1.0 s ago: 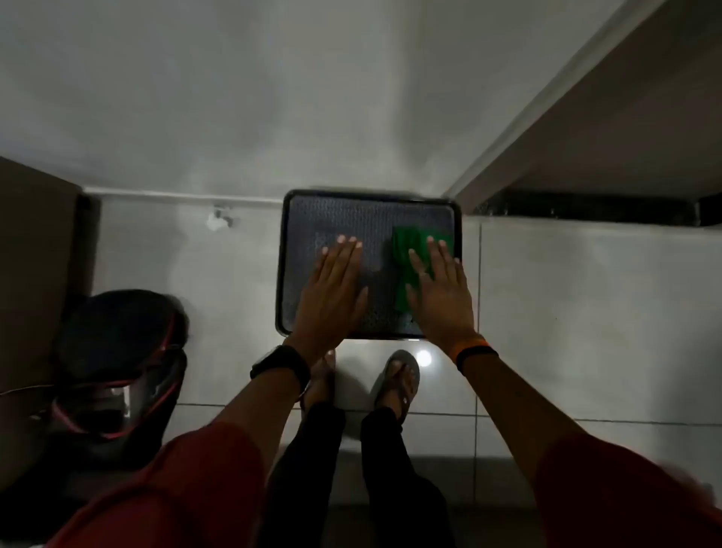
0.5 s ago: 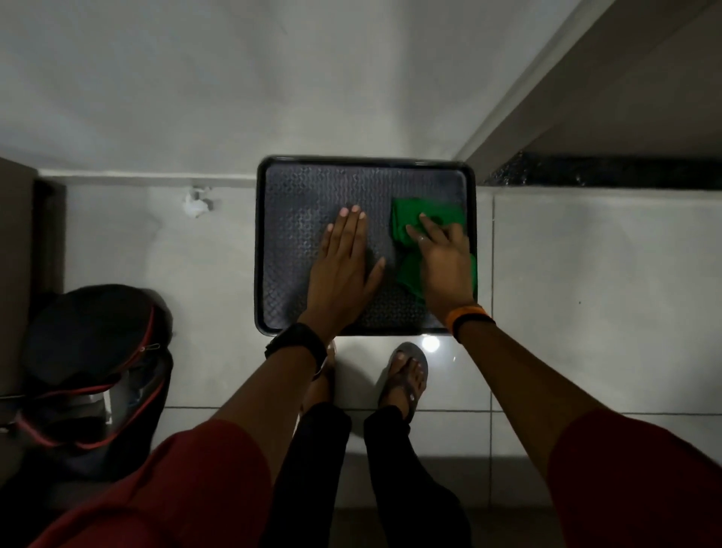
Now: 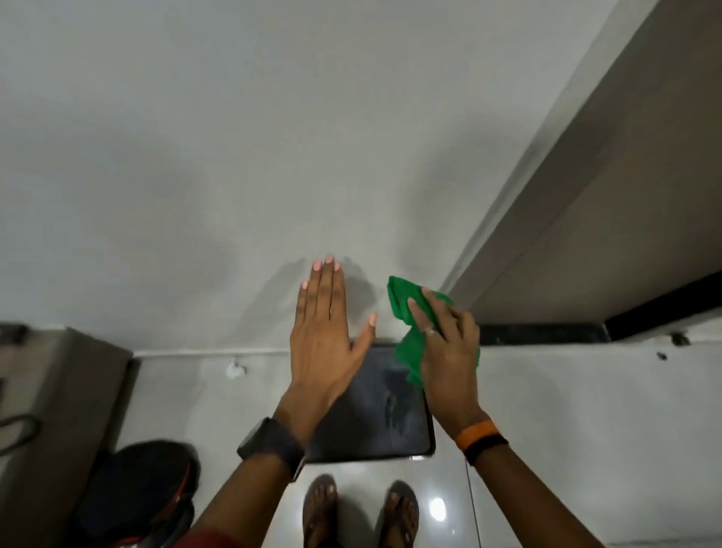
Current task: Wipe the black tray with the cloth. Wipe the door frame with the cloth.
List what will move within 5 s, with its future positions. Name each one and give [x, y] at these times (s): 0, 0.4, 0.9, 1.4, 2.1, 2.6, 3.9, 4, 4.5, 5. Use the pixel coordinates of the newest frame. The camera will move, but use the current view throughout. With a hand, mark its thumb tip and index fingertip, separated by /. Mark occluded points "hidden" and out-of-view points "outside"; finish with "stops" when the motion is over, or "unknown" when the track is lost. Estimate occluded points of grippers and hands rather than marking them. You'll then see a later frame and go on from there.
green cloth: [426, 325] hidden hidden hidden hidden hidden outside outside hidden hidden

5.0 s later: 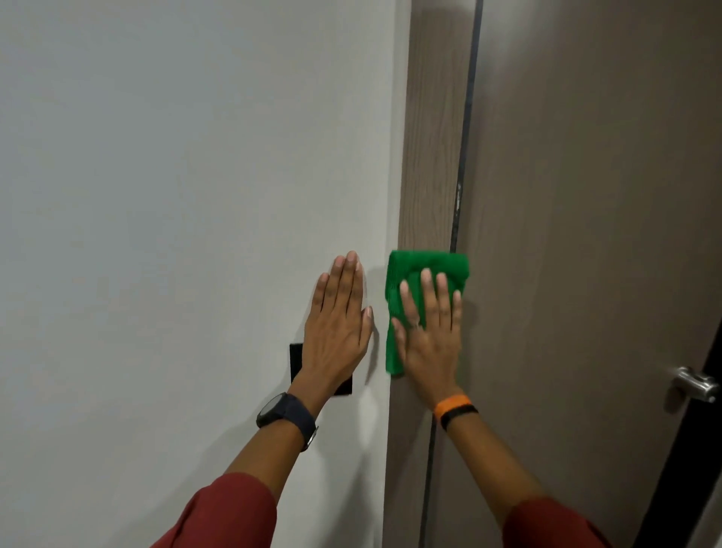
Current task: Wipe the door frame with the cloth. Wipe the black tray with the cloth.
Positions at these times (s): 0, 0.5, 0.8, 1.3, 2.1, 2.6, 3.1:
green cloth: [425, 308] [429, 306] [444, 136] [436, 207] [428, 289] [390, 486] outside
left hand: [363, 304]/[349, 260] [357, 284]/[344, 239] [364, 224]/[350, 175] [365, 218]/[350, 168] [343, 299]/[340, 256] [296, 523]/[301, 475] outside
right hand: [400, 311]/[412, 276] [402, 309]/[416, 274] [412, 144]/[431, 95] [407, 215]/[423, 170] [427, 290]/[421, 269] [396, 495]/[387, 478] outside

